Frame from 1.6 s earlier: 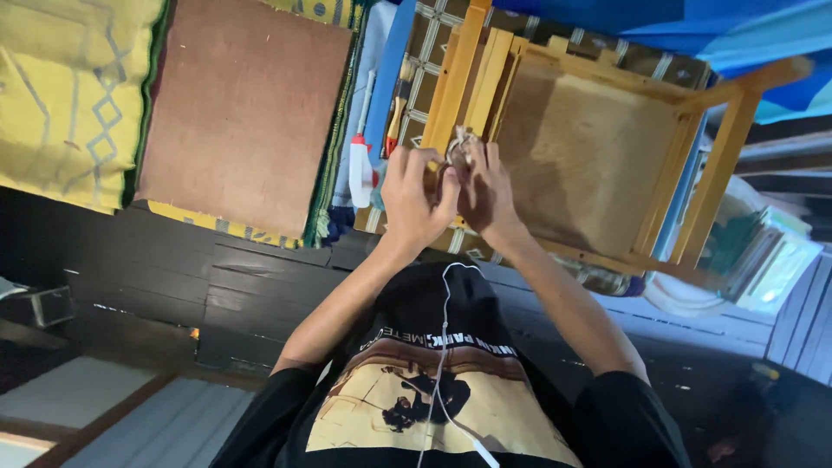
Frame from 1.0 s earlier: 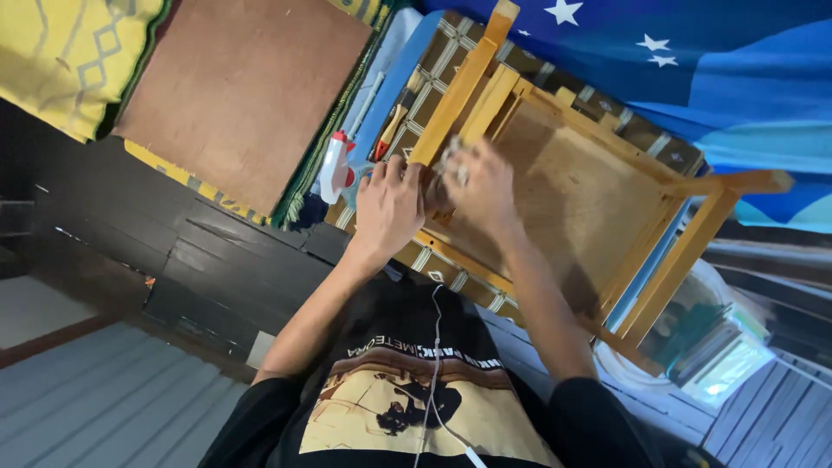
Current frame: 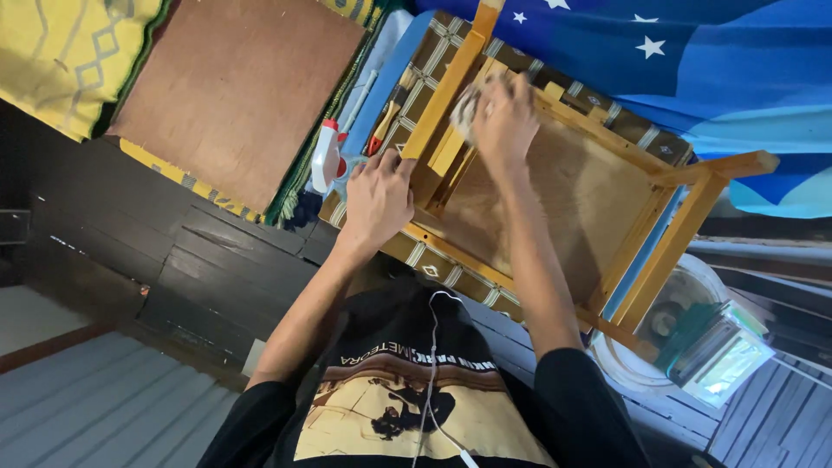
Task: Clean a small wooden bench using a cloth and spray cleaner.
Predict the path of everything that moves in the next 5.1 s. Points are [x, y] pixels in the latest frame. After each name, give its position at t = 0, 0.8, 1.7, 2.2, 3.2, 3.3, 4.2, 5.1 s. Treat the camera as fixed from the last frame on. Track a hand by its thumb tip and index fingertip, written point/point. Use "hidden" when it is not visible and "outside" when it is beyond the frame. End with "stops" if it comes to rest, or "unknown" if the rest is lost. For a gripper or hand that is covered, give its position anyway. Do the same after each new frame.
crumpled off-white cloth: [467, 112] [453, 141] [435, 98] [416, 121] [485, 47] [495, 37] [489, 38] [429, 128]
left hand: [405, 185]/[412, 162] [406, 183]/[407, 172] [385, 193]/[381, 185] [422, 174]/[416, 150] [433, 192]/[416, 155] [434, 193]/[415, 157] [435, 192]/[417, 157] [424, 196]/[414, 162]
right hand: [484, 96]/[487, 91] [459, 139]/[461, 128] [428, 114]/[434, 100] [422, 137]/[417, 124] [474, 71]/[480, 59] [485, 52]/[492, 37] [481, 55]/[492, 35] [429, 132]/[432, 127]

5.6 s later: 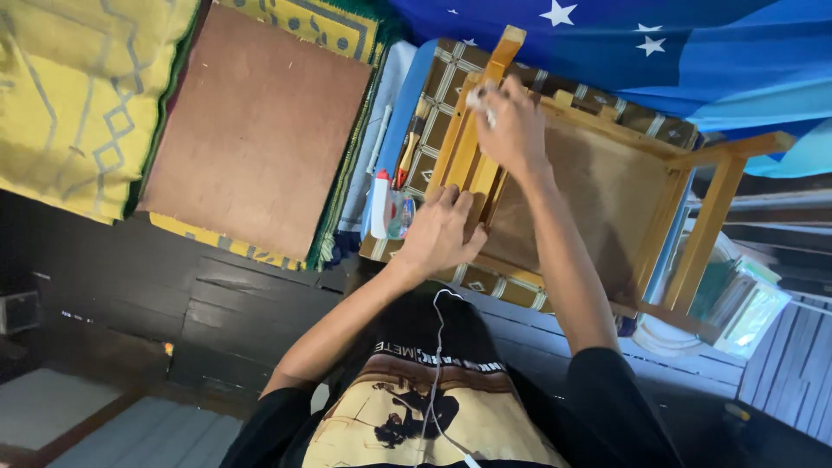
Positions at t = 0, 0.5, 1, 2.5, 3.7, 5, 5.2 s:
crumpled off-white cloth: [481, 101] [454, 180] [454, 158] [468, 133] [372, 123] [370, 150] [373, 150]
spray bottle with white and red trigger head: [389, 209] [389, 209] [389, 209] [389, 209] [389, 209] [437, 105] [446, 93]
left hand: [480, 227]/[465, 203] [446, 246]/[450, 220] [428, 256]/[436, 225] [459, 223]/[446, 216] [357, 128]/[366, 110] [358, 152]/[363, 147] [362, 153]/[366, 150]
right hand: [482, 107]/[484, 96] [455, 194]/[456, 182] [454, 171]/[452, 164] [466, 147]/[466, 141] [396, 190]/[428, 135] [443, 110]/[458, 105] [451, 98]/[465, 90]

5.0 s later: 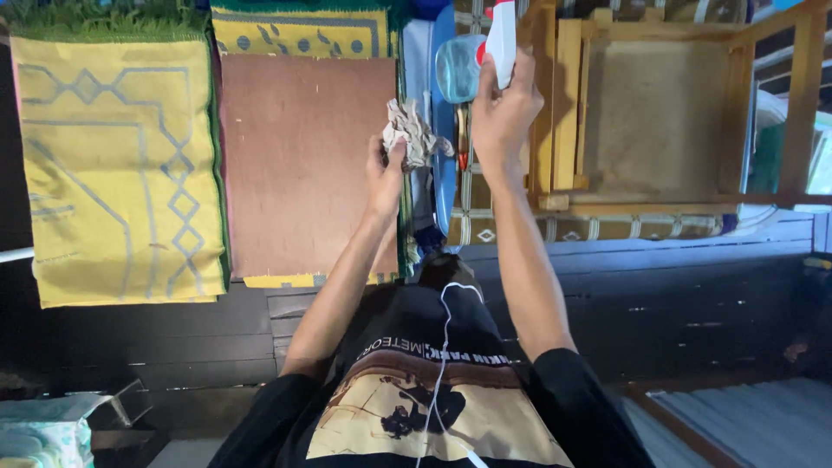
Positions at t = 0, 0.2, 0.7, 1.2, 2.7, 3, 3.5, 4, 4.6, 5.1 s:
crumpled off-white cloth: [411, 133] [413, 132] [419, 134] [421, 132] [428, 146] [500, 115] [485, 118] [486, 62] [497, 85] [501, 169]
spray bottle with white and red trigger head: [481, 57] [485, 41] [480, 16] [489, 18] [473, 40] stops
left hand: [400, 140]/[401, 133] [404, 138]/[406, 134] [409, 136]/[409, 131] [411, 136]/[411, 131] [423, 150]/[422, 141] [488, 122]/[487, 107] [479, 118]/[479, 107] [479, 68]/[475, 52] [497, 92]/[489, 65] [497, 181]/[497, 155]
right hand: [488, 60]/[504, 49] [491, 44]/[504, 29] [484, 17]/[495, 5] [484, 24]/outside [494, 81]/[549, 49] [541, 137]/[552, 125] [510, 153]/[515, 130] [501, 164]/[507, 141] [517, 154]/[523, 134] [533, 164]/[527, 153]

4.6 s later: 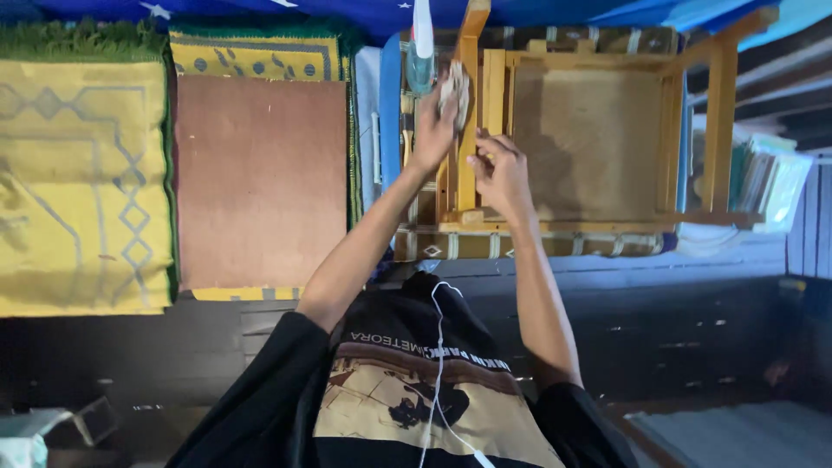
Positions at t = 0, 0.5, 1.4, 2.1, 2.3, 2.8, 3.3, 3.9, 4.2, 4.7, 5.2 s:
crumpled off-white cloth: [454, 95] [459, 172] [451, 195] [448, 189] [447, 173] [441, 169] [434, 168] [433, 152] [438, 111] [431, 139] [420, 148]
left hand: [453, 101]/[447, 77] [455, 183]/[455, 160] [454, 208]/[452, 180] [448, 206]/[449, 183] [446, 194]/[452, 166] [443, 189]/[444, 159] [443, 191]/[447, 160] [441, 164]/[442, 141] [444, 130]/[442, 101] [442, 153]/[441, 127] [436, 164]/[433, 145]
right hand: [471, 157]/[475, 138] [483, 165]/[478, 155] [484, 166]/[481, 155] [485, 170]/[480, 162] [483, 171]/[478, 165] [478, 172]/[467, 175] [475, 175]/[466, 180] [467, 179]/[458, 186] [463, 182]/[455, 188] [459, 188]/[453, 194] [463, 136]/[473, 132]

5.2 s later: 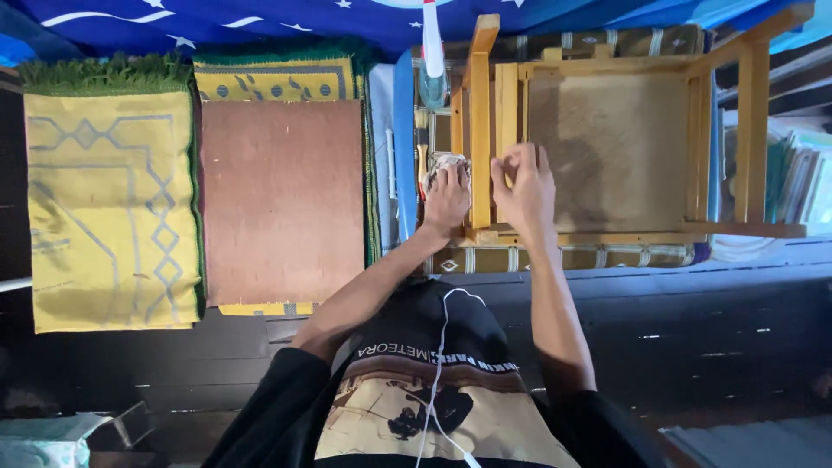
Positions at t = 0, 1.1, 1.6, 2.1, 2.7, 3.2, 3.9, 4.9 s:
crumpled off-white cloth: [446, 170] [439, 131] [444, 139] [440, 126] [439, 135] [461, 94] [467, 93] [464, 131]
left hand: [463, 187]/[459, 167] [466, 130]/[456, 112] [463, 162]/[460, 131] [458, 140]/[457, 110] [476, 141]/[461, 114] [474, 93]/[477, 83] [479, 99]/[487, 94] [468, 159]/[467, 138]
right hand: [495, 163]/[505, 159] [494, 149]/[505, 137] stops

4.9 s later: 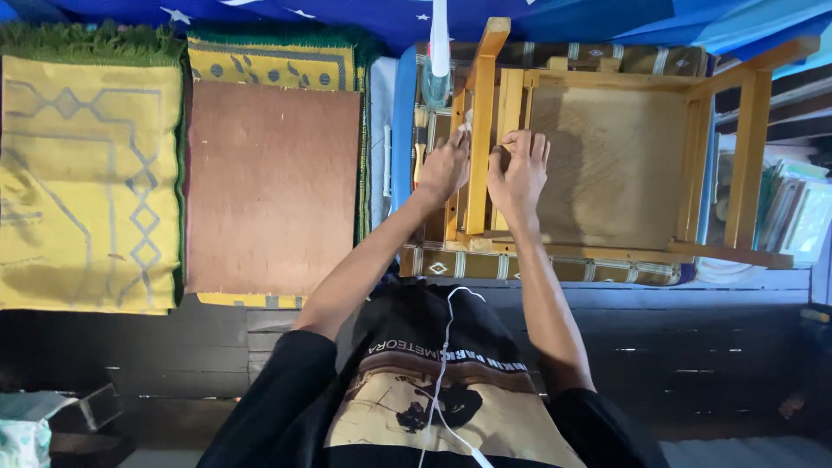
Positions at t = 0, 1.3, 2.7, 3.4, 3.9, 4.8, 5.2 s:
crumpled off-white cloth: [463, 131] [459, 212] [462, 222] [543, 229] [564, 238] [553, 209] [502, 90]
left hand: [466, 159]/[466, 138] [447, 219]/[451, 207] [458, 271]/[463, 269] [512, 240]/[510, 229] [509, 228]/[506, 220] [508, 204]/[507, 192] [510, 182]/[503, 153]
right hand: [498, 151]/[507, 142] [521, 196]/[523, 196] [465, 221]/[474, 208] [522, 248]/[536, 225] [535, 254]/[551, 235] [552, 206]/[566, 194] [496, 103]/[503, 74]

